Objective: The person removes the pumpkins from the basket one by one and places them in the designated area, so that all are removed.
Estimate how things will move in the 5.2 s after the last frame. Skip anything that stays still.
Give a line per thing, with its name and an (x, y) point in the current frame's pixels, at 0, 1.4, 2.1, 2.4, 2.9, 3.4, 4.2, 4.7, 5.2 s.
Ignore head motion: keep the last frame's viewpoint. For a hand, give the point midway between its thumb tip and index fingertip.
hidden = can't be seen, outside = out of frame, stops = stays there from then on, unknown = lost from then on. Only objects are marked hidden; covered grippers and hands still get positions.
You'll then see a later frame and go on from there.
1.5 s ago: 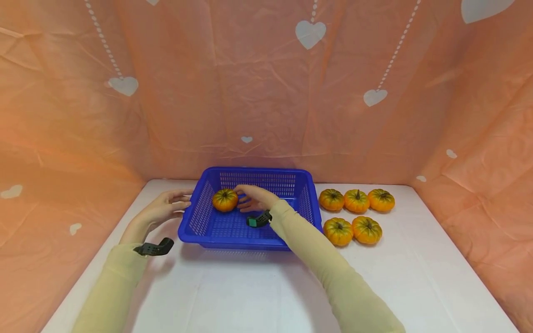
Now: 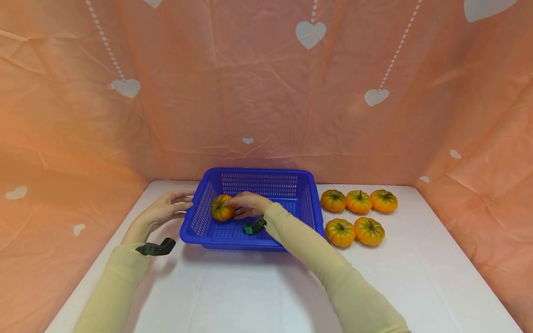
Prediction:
small orange pumpkin: (222, 208) (230, 192) (259, 170) (276, 164) (316, 163) (350, 178) hidden hidden hidden
right hand: (222, 206) (230, 187) (261, 163) (279, 156) (319, 156) (357, 171) unknown

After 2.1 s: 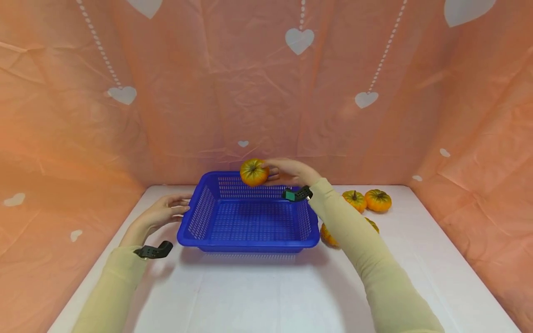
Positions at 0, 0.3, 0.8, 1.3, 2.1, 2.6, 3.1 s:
small orange pumpkin: (254, 172) (271, 166) (309, 164) (343, 179) hidden hidden hidden
right hand: (256, 166) (273, 159) (312, 157) (349, 172) unknown

